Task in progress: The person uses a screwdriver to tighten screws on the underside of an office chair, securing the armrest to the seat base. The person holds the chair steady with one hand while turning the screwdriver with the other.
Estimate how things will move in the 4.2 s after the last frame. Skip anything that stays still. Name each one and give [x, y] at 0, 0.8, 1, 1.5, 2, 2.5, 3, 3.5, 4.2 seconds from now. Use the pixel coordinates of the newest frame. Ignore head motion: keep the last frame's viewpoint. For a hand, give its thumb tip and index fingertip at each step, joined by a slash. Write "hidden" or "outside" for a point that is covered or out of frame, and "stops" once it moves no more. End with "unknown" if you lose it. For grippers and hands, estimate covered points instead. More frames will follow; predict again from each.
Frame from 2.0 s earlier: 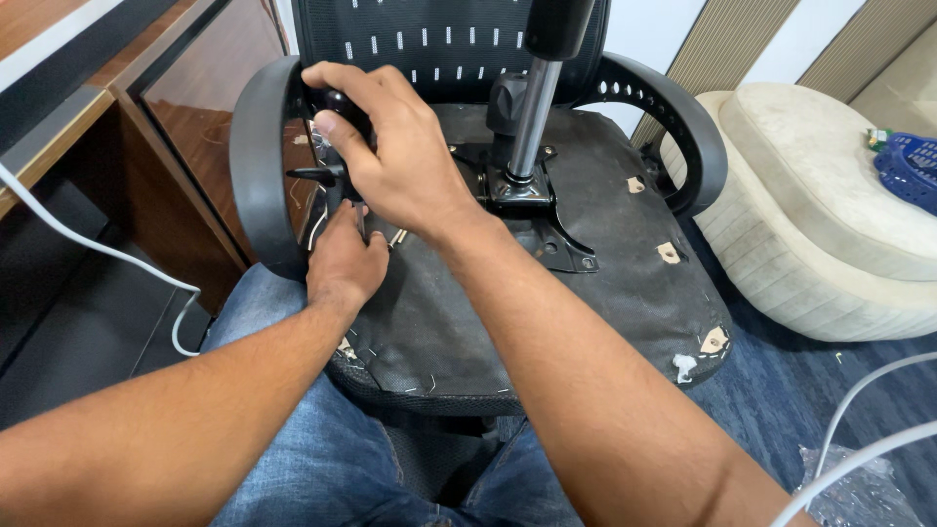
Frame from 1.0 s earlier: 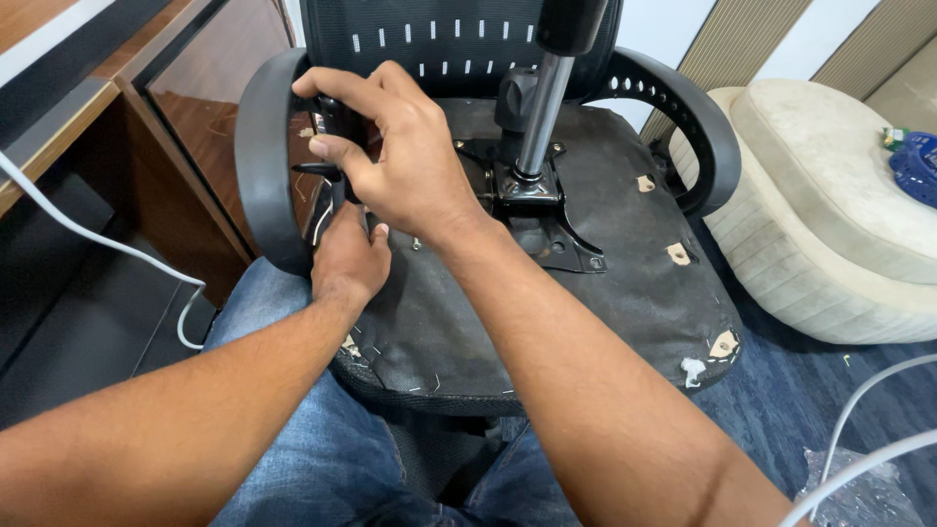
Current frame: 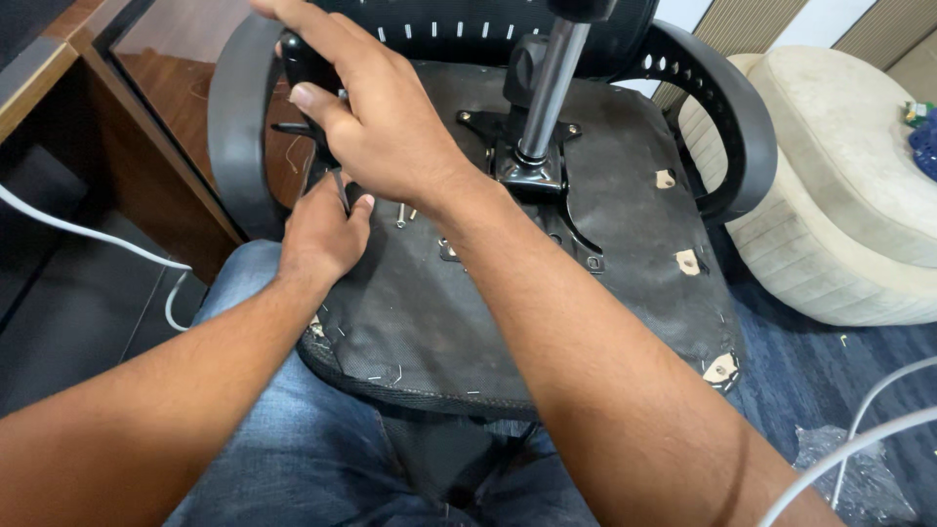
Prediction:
black-handled screwdriver: [310, 81] [314, 83] [315, 85] [326, 86] [331, 92] [331, 92] [322, 104] stops
right hand: [297, 92]/[266, 0] [287, 94]/[276, 18] [295, 87]/[266, 15] [305, 80]/[295, 25] [305, 72]/[302, 29] [295, 88]/[300, 36] [303, 121]/[284, 49] [323, 122]/[291, 39] [319, 115]/[276, 26]

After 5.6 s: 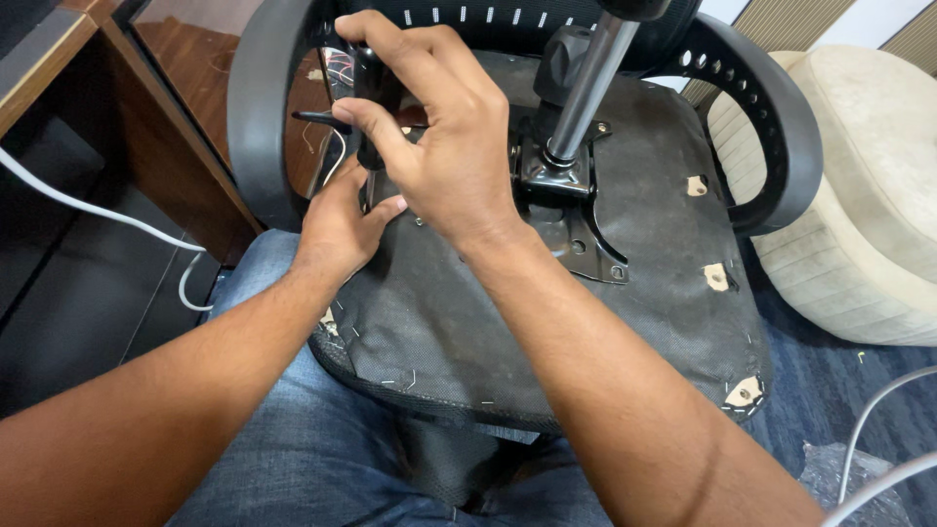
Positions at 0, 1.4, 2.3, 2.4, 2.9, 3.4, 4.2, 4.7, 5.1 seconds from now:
black-handled screwdriver: [370, 100] [359, 84] [349, 82] [349, 74] [364, 80] [427, 87] [510, 118] [561, 167] [756, 252]
small metal screw: hidden hidden hidden hidden [367, 216] [362, 208] [409, 205] [492, 250] [576, 295]
left hand: [406, 200]/[386, 154] [386, 202]/[382, 169] [385, 194]/[388, 180] [382, 194]/[390, 178] [354, 209]/[377, 172] [351, 200]/[389, 173] [400, 217]/[405, 195] [408, 222]/[414, 209] [421, 219]/[422, 207]
right hand: [334, 109]/[350, 30] [332, 106]/outside [322, 90]/[332, 2] [327, 81]/[336, 6] [332, 97]/[359, 15] [399, 98]/[438, 22] [478, 108]/[543, 43] [533, 141]/[600, 106] [741, 218]/[813, 190]

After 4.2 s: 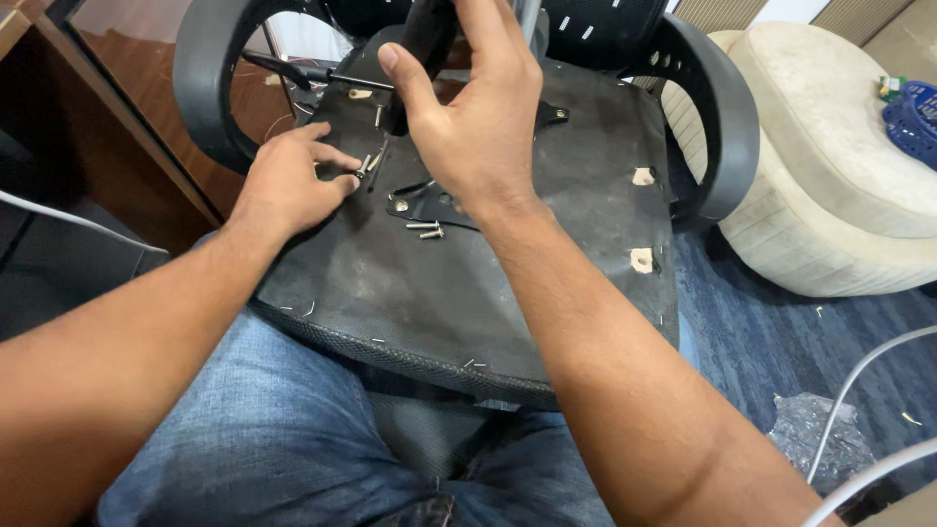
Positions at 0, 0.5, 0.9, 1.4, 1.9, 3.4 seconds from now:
black-handled screwdriver: [417, 59] [463, 98] [619, 149] [859, 231] [927, 261] outside
small metal screw: [359, 174] [435, 207] [510, 239] [631, 290] [706, 372] [694, 350]
left hand: [350, 186]/[354, 165] [357, 188]/[362, 175] [367, 183]/[368, 173] [629, 294]/[625, 283] [708, 370]/[701, 370] [705, 366]/[700, 341]
right hand: [388, 51]/outside [435, 74]/[488, 38] [600, 116]/[652, 85] [836, 206]/[923, 160] [882, 255]/outside [898, 269]/outside

